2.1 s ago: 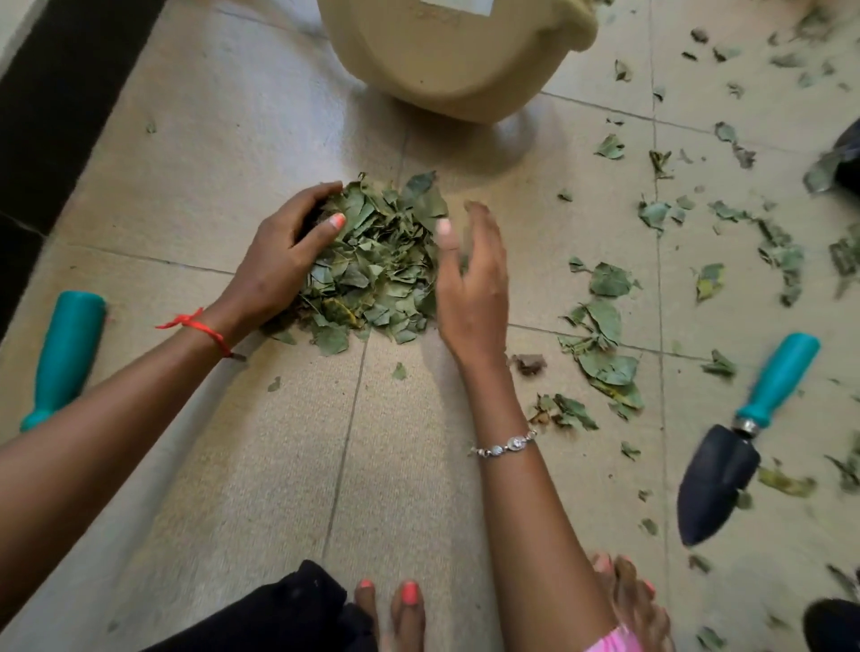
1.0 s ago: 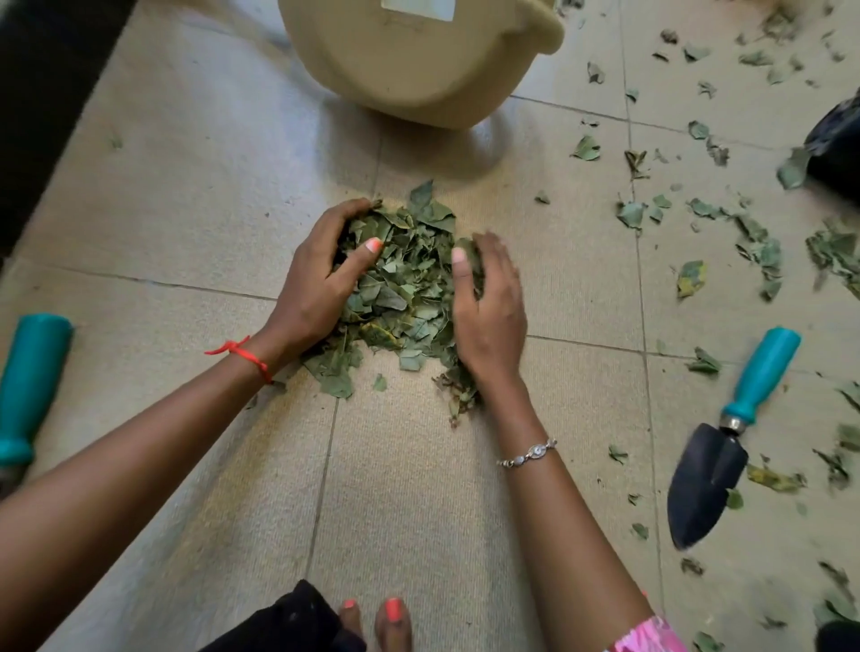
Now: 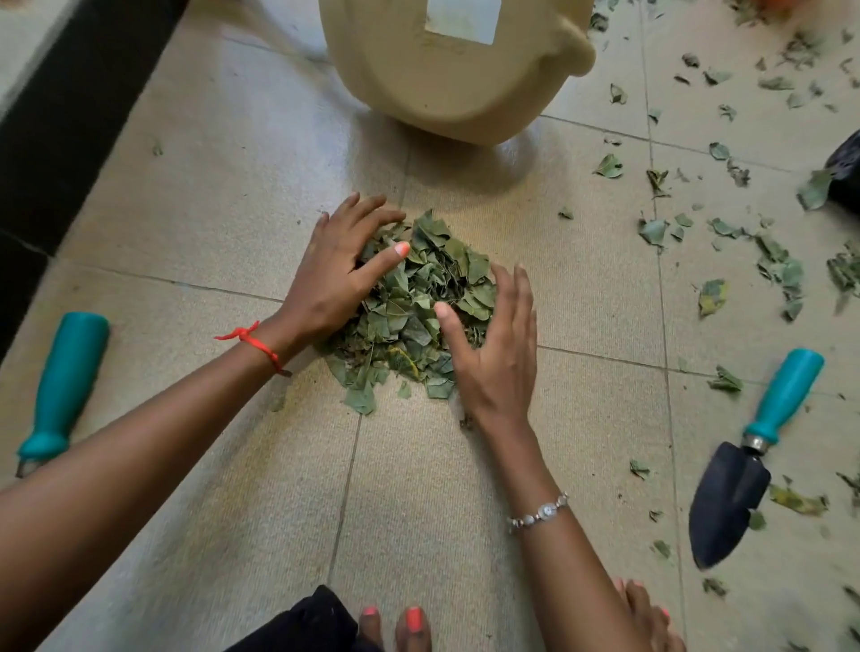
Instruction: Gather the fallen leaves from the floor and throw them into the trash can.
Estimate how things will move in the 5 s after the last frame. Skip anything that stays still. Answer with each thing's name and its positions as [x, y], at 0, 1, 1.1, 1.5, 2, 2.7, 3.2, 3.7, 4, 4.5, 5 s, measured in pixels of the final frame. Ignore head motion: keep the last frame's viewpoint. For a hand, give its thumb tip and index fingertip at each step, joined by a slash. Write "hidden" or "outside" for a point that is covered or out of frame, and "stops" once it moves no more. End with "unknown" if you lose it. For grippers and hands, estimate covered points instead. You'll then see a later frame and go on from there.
large pile of green leaves: [417, 307] [395, 251] [393, 251] [374, 244] [369, 260] [344, 271] [356, 265] [371, 266] stops
left hand: [401, 241]/[405, 208] [407, 200]/[407, 176] [402, 200]/[417, 182] [371, 171]/[414, 199] [396, 206]/[387, 217] [352, 217]/[327, 226] [355, 234]/[341, 211] [364, 238]/[374, 201] [360, 238]/[374, 211] [359, 247]/[379, 191] [376, 235]/[394, 199]
right hand: [442, 304]/[494, 256] [400, 198]/[391, 209] [399, 195]/[390, 210] [410, 167]/[402, 197] [387, 164]/[389, 154] [302, 404]/[379, 280] [405, 282]/[402, 194] [366, 273]/[376, 212] [364, 321]/[375, 214] [322, 341]/[398, 219] [346, 308]/[390, 211]

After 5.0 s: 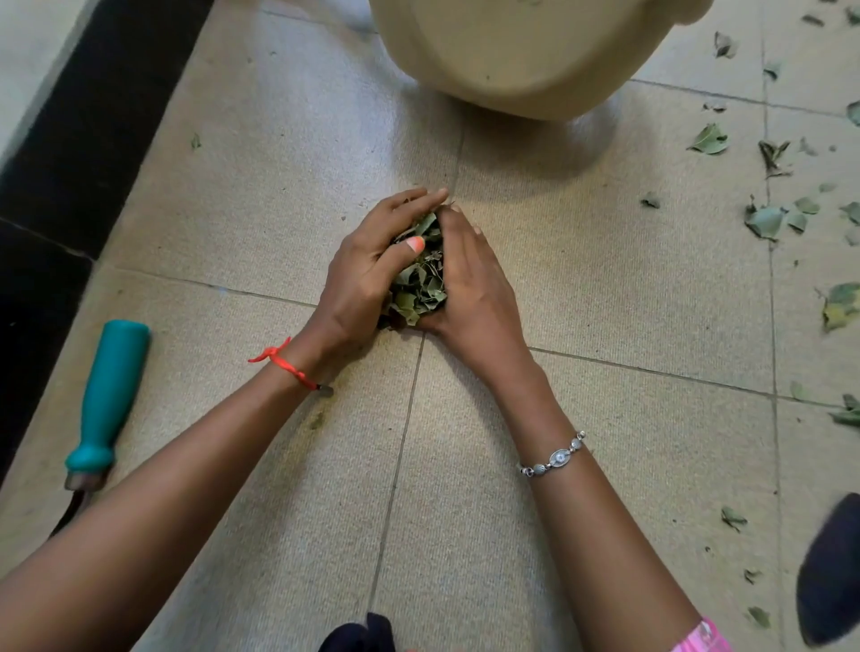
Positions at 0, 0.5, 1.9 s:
large pile of green leaves: [419, 273] [438, 270] [404, 269]
left hand: [423, 237]/[445, 192] [437, 220]/[441, 192] [401, 231]/[417, 214]
right hand: [390, 315]/[439, 204] [403, 292]/[436, 198] [420, 228]/[394, 212]

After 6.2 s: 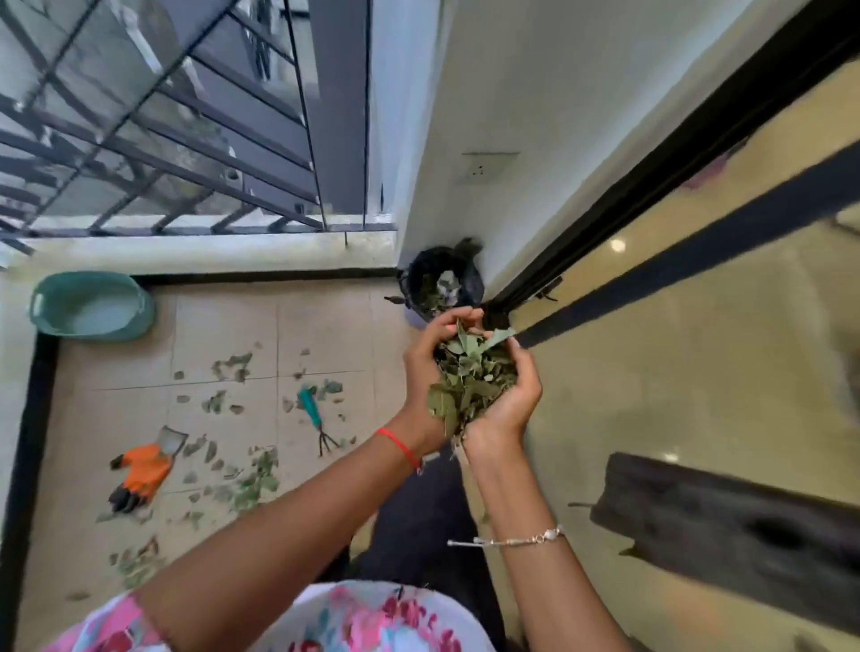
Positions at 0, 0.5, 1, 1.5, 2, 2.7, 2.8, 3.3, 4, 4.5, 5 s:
large pile of green leaves: hidden [453, 259] [442, 270] [428, 270] hidden hidden hidden hidden hidden hidden hidden

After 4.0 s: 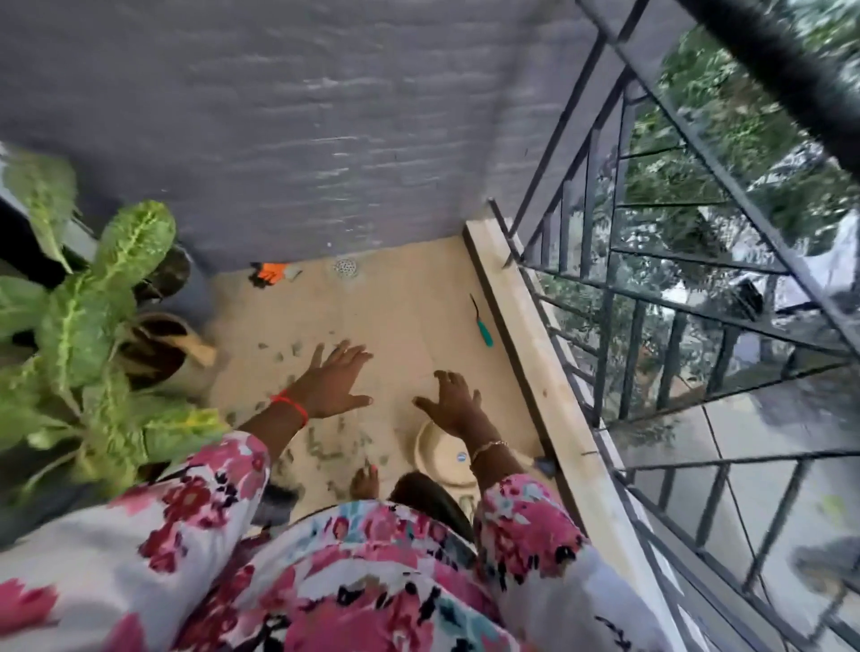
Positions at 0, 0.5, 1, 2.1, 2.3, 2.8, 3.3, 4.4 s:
left hand: [374, 397]/[370, 348] [421, 283]/[436, 260] [482, 280]/[515, 290] [428, 357]/[457, 379] [430, 362]/[454, 390] [439, 371]/[460, 402] [454, 366]/[473, 384] [429, 395]/[441, 414]
right hand: [415, 398]/[435, 371] [448, 289]/[464, 294] [507, 305]/[504, 328] [421, 353]/[437, 375] [438, 362]/[449, 391] [446, 373]/[458, 393] [452, 363]/[461, 384] [424, 411]/[425, 425]

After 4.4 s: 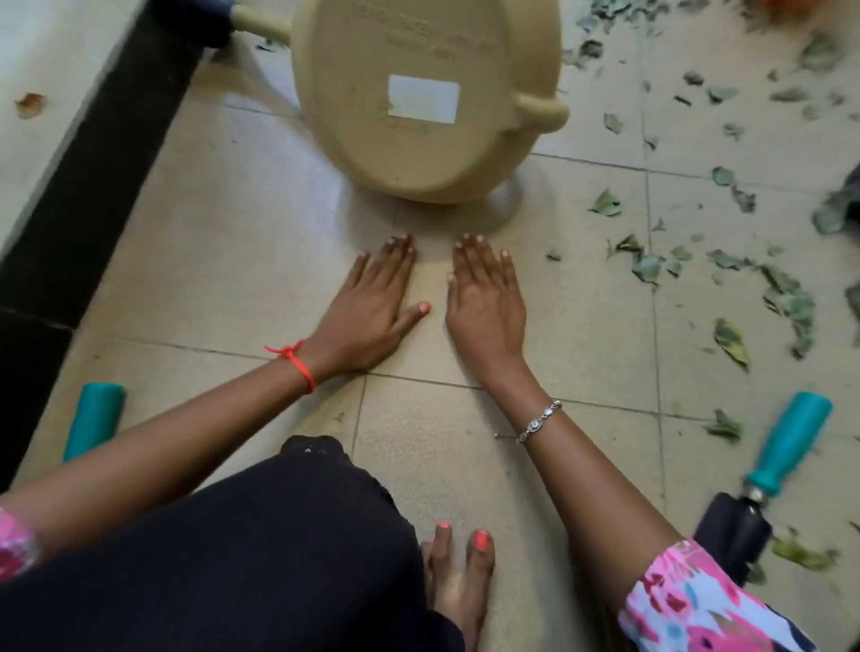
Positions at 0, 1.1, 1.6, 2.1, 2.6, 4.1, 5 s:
small bunch of green and yellow leaves: [726, 269] [726, 269] [714, 273] [683, 267] [627, 260] [582, 269] [582, 290]
left hand: [426, 301]/[410, 242] [634, 274]/[621, 216] [634, 278]/[620, 221] [646, 268]/[629, 195] [638, 186]/[628, 141] [645, 192]/[639, 173] [640, 242]/[644, 211]
right hand: [453, 276]/[463, 250] [692, 353]/[764, 379] [644, 303]/[712, 299] [777, 274]/[837, 292] [717, 199]/[748, 178] [632, 208]/[619, 193] [665, 305]/[691, 304]

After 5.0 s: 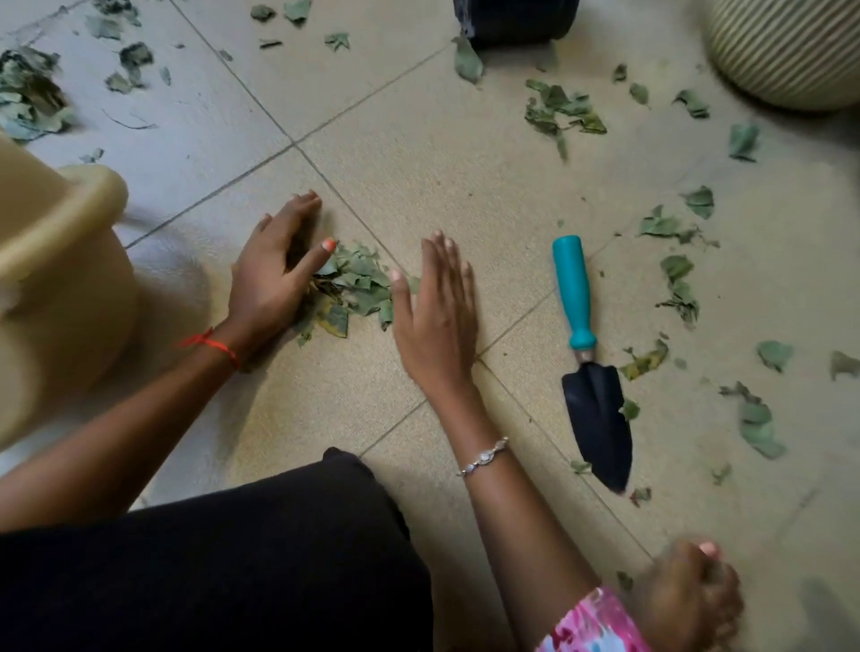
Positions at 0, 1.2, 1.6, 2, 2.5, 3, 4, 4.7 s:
small bunch of green and yellow leaves: [349, 285] [313, 270] [313, 270] [313, 270] [313, 270] [313, 270] hidden hidden
small green leaf scrap: [629, 409] [629, 409] [622, 410] [650, 428] hidden hidden hidden hidden
left hand: [327, 236]/[315, 192] [546, 319]/[548, 281] [603, 504]/[582, 454] [585, 481]/[572, 468] [667, 411]/[647, 390] [645, 391]/[649, 380] [685, 612]/[681, 602] [653, 600]/[690, 526]
right hand: [398, 270]/[426, 238] [640, 348]/[628, 320] [619, 423]/[622, 404] [647, 437]/[650, 426] [629, 501]/[636, 490] [713, 496]/[715, 491] [690, 568]/[681, 560] [632, 606]/[723, 529]

